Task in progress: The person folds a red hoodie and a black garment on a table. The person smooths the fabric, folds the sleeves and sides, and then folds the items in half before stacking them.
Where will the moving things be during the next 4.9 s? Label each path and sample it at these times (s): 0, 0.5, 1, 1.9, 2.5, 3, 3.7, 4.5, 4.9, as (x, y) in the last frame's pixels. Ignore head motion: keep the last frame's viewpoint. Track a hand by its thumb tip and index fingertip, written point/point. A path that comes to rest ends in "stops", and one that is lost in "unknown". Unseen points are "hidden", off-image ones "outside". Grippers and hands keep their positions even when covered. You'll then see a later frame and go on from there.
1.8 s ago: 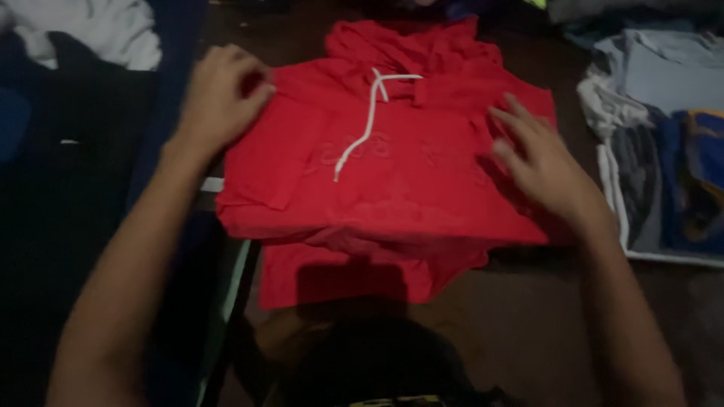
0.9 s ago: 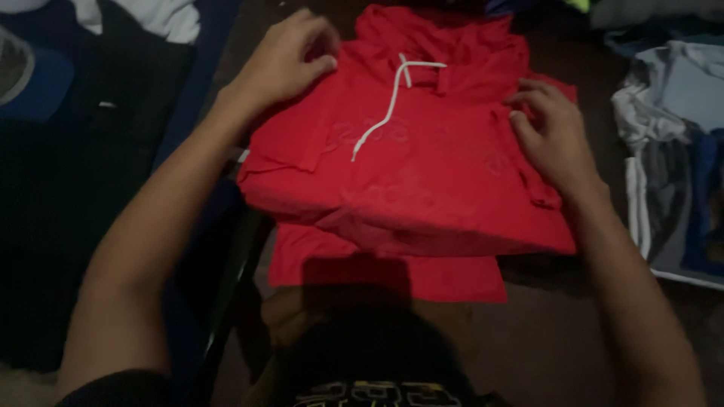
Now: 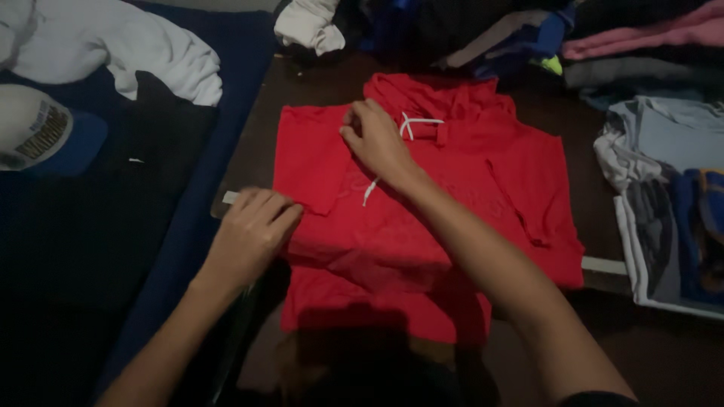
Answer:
red hoodie: (421, 203) (422, 196) (419, 210) (428, 197) (444, 189) (458, 183) (437, 192) (431, 192) (435, 199)
left hand: (293, 223)/(298, 210) (308, 226)/(317, 205) (354, 166)/(358, 129) (368, 100)/(369, 83) (438, 87)/(440, 70) (466, 50)/(471, 35) (376, 145)/(384, 125) (361, 137)/(350, 110) (365, 77)/(377, 65)
right hand: (344, 131)/(353, 125) (342, 118)/(349, 113) (500, 171)/(501, 145) (546, 125)/(555, 110) (522, 98)/(535, 83) (564, 59)/(569, 31) (556, 204)/(534, 178) (551, 167)/(553, 159) (553, 109)/(551, 98)

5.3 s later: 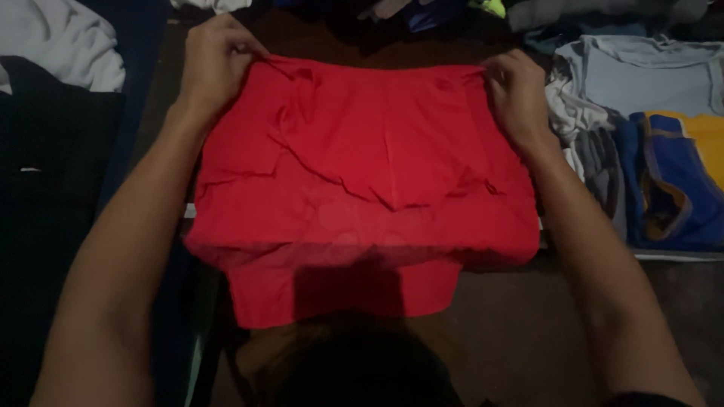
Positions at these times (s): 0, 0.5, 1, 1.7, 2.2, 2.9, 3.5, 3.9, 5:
red hoodie: (362, 183) (369, 197) (371, 206) (362, 209) (363, 201) (376, 245) (381, 251) (357, 227) (362, 182)
left hand: (252, 51)/(263, 48) (331, 84)/(331, 73) (332, 80)/(335, 68) (333, 212)/(320, 195) (245, 303)/(233, 288) (215, 347)/(216, 336) (193, 365)/(209, 343) (128, 307)/(144, 278) (170, 86)/(177, 86)
right hand: (487, 73)/(484, 66) (433, 98)/(434, 81) (429, 94)/(434, 76) (461, 190)/(461, 176) (435, 315)/(436, 317) (547, 387)/(548, 379) (623, 357)/(615, 344) (657, 244)/(642, 246) (576, 98)/(570, 95)

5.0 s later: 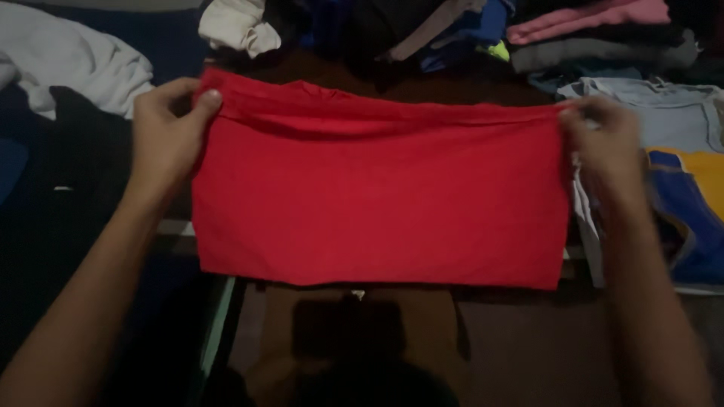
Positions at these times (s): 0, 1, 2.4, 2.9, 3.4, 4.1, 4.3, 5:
red hoodie: (382, 190) (383, 183) (385, 176) (389, 176) (401, 177) (408, 173) (404, 165) (373, 166)
left hand: (214, 101)/(218, 101) (231, 78)/(228, 75) (417, 214)/(415, 213) (424, 218)/(422, 215) (437, 273)/(435, 256) (456, 185)/(458, 150) (454, 179)/(458, 145) (406, 246)/(408, 229)
right hand: (568, 118)/(562, 115) (544, 105)/(544, 103) (563, 190)/(563, 185) (562, 227)/(572, 199) (551, 233)/(555, 208) (600, 244)/(588, 217) (577, 250)/(579, 228) (507, 239)/(508, 227)

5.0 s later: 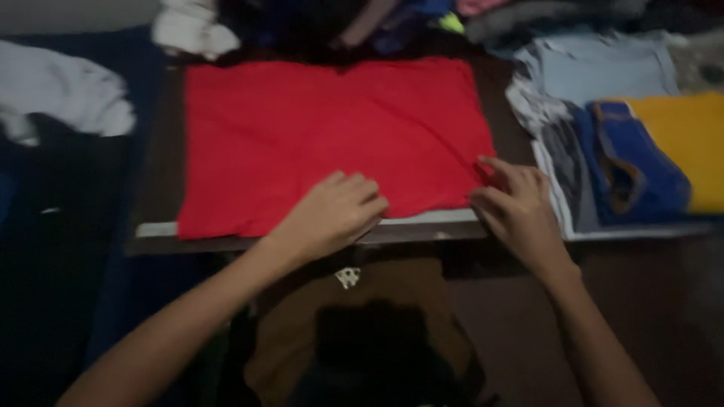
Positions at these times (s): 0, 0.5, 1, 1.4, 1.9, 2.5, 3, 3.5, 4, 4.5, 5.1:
red hoodie: (334, 145) (338, 132) (351, 128) (346, 138) (351, 130) (348, 131) (346, 138) (349, 132) (346, 131) (344, 147) (348, 138)
left hand: (375, 221)/(376, 204) (372, 185)/(368, 177) (392, 205)/(386, 124) (239, 76)/(238, 74) (208, 59)/(206, 50) (203, 65)/(208, 65) (208, 77)/(213, 51) (270, 132)/(229, 91) (392, 64)/(398, 49) (401, 58)/(403, 42) (453, 82)/(446, 67)
right hand: (477, 204)/(476, 192) (493, 187)/(502, 185) (438, 183)/(473, 120) (441, 89)/(465, 76) (491, 31)/(496, 31) (474, 48)/(477, 41) (454, 52)/(457, 46) (439, 87)/(452, 55) (458, 70)/(483, 34) (478, 62)/(487, 55) (489, 148)/(524, 134)

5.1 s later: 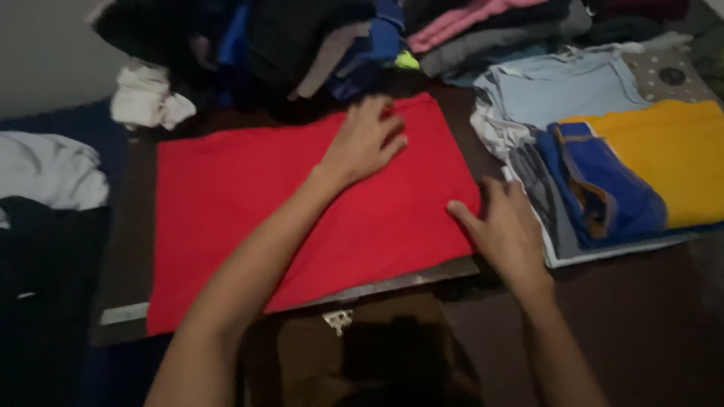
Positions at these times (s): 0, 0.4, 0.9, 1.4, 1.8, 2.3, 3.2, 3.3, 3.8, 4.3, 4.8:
red hoodie: (311, 209) (309, 203) (310, 206) (292, 213) (282, 215) (284, 217) (315, 203) (322, 198) (304, 199) (332, 200) (352, 199)
left hand: (406, 140)/(399, 125) (472, 127)/(436, 122) (447, 129)/(435, 127) (404, 112)/(402, 118) (351, 130)/(355, 135) (366, 133)/(367, 140) (367, 135)/(366, 136) (365, 135)/(365, 135) (321, 125)/(319, 122) (342, 114)/(343, 113) (330, 132)/(324, 126)
right hand: (451, 202)/(483, 182) (465, 214)/(490, 211) (455, 224)/(480, 227) (418, 253)/(422, 232) (386, 263)/(381, 224) (382, 270)/(374, 226) (372, 273)/(364, 228) (380, 272)/(369, 227) (343, 269)/(329, 223) (378, 267)/(365, 223) (366, 265)/(349, 228)

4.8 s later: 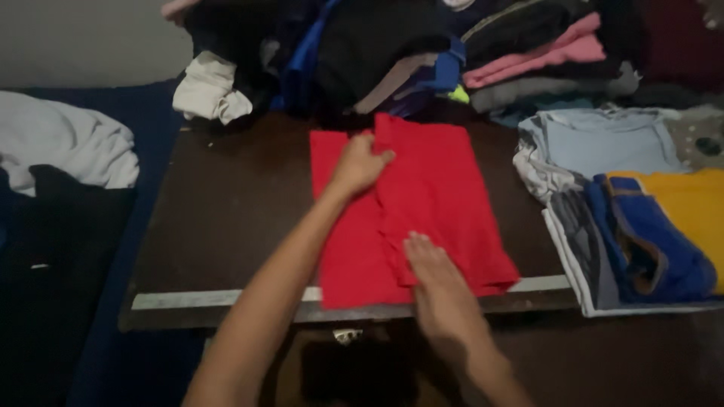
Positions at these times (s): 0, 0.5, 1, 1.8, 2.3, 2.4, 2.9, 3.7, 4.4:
red hoodie: (409, 215) (444, 206) (449, 208) (297, 224) (292, 216) stops
left hand: (394, 150)/(388, 143) (387, 133)/(378, 140) (401, 126)/(395, 130) (238, 145)/(232, 135) (303, 169)/(282, 138) (306, 170)/(282, 137) (307, 172)/(282, 138) (325, 189)/(318, 146) (351, 185)/(337, 148)
right hand: (421, 279)/(409, 240) (410, 287)/(402, 242) (432, 259)/(423, 216) (311, 207)/(318, 170) (338, 186)/(355, 144) (337, 186)/(354, 144) (337, 185)/(352, 147) (338, 184)/(353, 146) (374, 195)/(399, 180)

